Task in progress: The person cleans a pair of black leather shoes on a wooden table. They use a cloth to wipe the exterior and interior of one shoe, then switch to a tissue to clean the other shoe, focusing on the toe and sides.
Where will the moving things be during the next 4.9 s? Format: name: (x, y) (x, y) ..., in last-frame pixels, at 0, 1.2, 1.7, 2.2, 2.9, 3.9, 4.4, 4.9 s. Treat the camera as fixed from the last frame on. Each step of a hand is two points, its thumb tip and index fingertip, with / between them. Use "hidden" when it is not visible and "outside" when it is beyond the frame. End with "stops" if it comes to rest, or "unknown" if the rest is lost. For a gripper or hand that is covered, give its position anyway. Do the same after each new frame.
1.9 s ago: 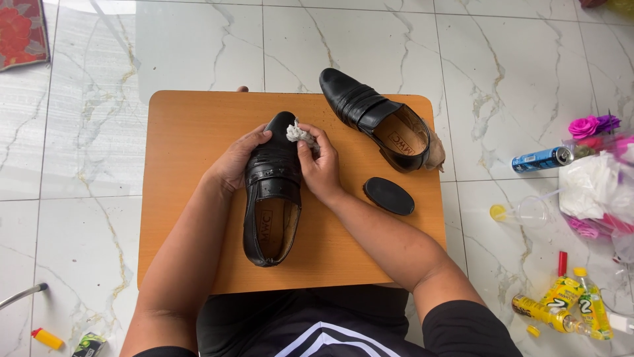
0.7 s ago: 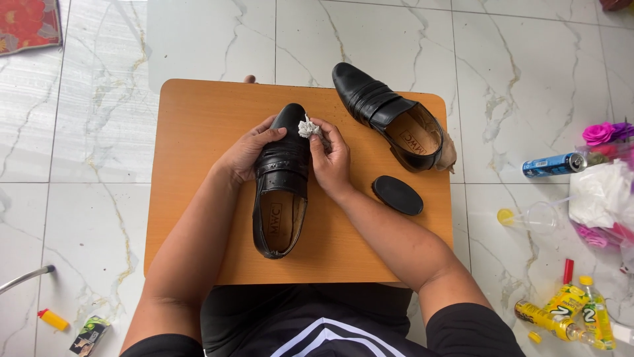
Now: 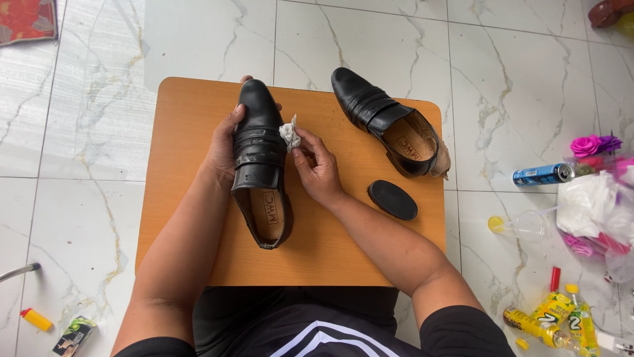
black leather shoe: (261, 164) (271, 165) (268, 165) (274, 191) stops
crumpled white tissue: (289, 135) (301, 137) (292, 149) (318, 131) stops
left hand: (241, 107)/(249, 88) (259, 112)/(264, 102) (252, 110)/(259, 99) (278, 134)/(288, 120) (281, 131)/(296, 129) stops
right hand: (292, 150)/(293, 129) (301, 146)/(301, 133) (295, 156)/(294, 143) (318, 142)/(315, 128) (313, 139)/(310, 127) stops

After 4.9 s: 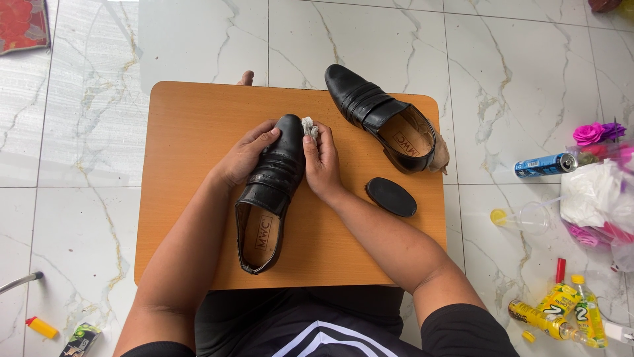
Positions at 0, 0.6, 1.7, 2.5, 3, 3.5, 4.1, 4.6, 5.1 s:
black leather shoe: (270, 190) (271, 190) (270, 190) (271, 190) (271, 190) (270, 190) (267, 190) (266, 201) (260, 159)
crumpled white tissue: (310, 127) (310, 127) (310, 127) (310, 127) (310, 126) (310, 127) (303, 132) (302, 123) (281, 138)
left hand: (276, 130)/(289, 127) (276, 130)/(290, 126) (275, 130)/(289, 125) (275, 130)/(288, 126) (276, 131)/(290, 127) (276, 130)/(289, 126) (273, 129)/(287, 125) (283, 142)/(297, 140) (229, 105)/(239, 97)
right hand: (307, 136)/(305, 124) (307, 136)/(305, 123) (307, 136)/(305, 124) (307, 136)/(305, 123) (307, 136)/(305, 124) (308, 135)/(305, 123) (304, 144)/(302, 133) (310, 137)/(302, 123) (287, 158)/(279, 133)

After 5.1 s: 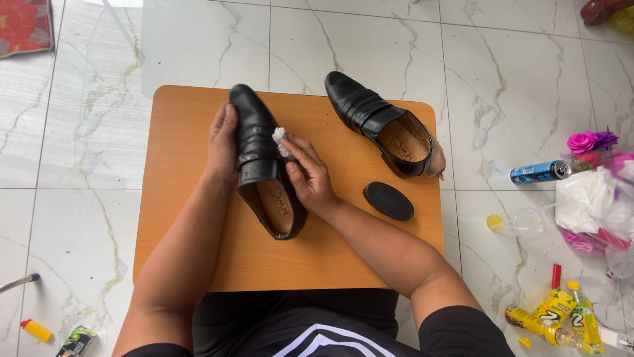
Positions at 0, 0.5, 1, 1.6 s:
black leather shoe: (261, 162) (270, 188) (273, 188) (265, 203)
crumpled white tissue: (281, 141) (304, 166) (309, 151) (309, 147)
left hand: (231, 109)/(241, 101) (262, 127)/(276, 116) (263, 129)/(279, 124) (270, 141)/(281, 144)
right hand: (288, 161)/(280, 136) (290, 162)/(294, 123) (302, 148)/(296, 129) (301, 143)/(295, 139)

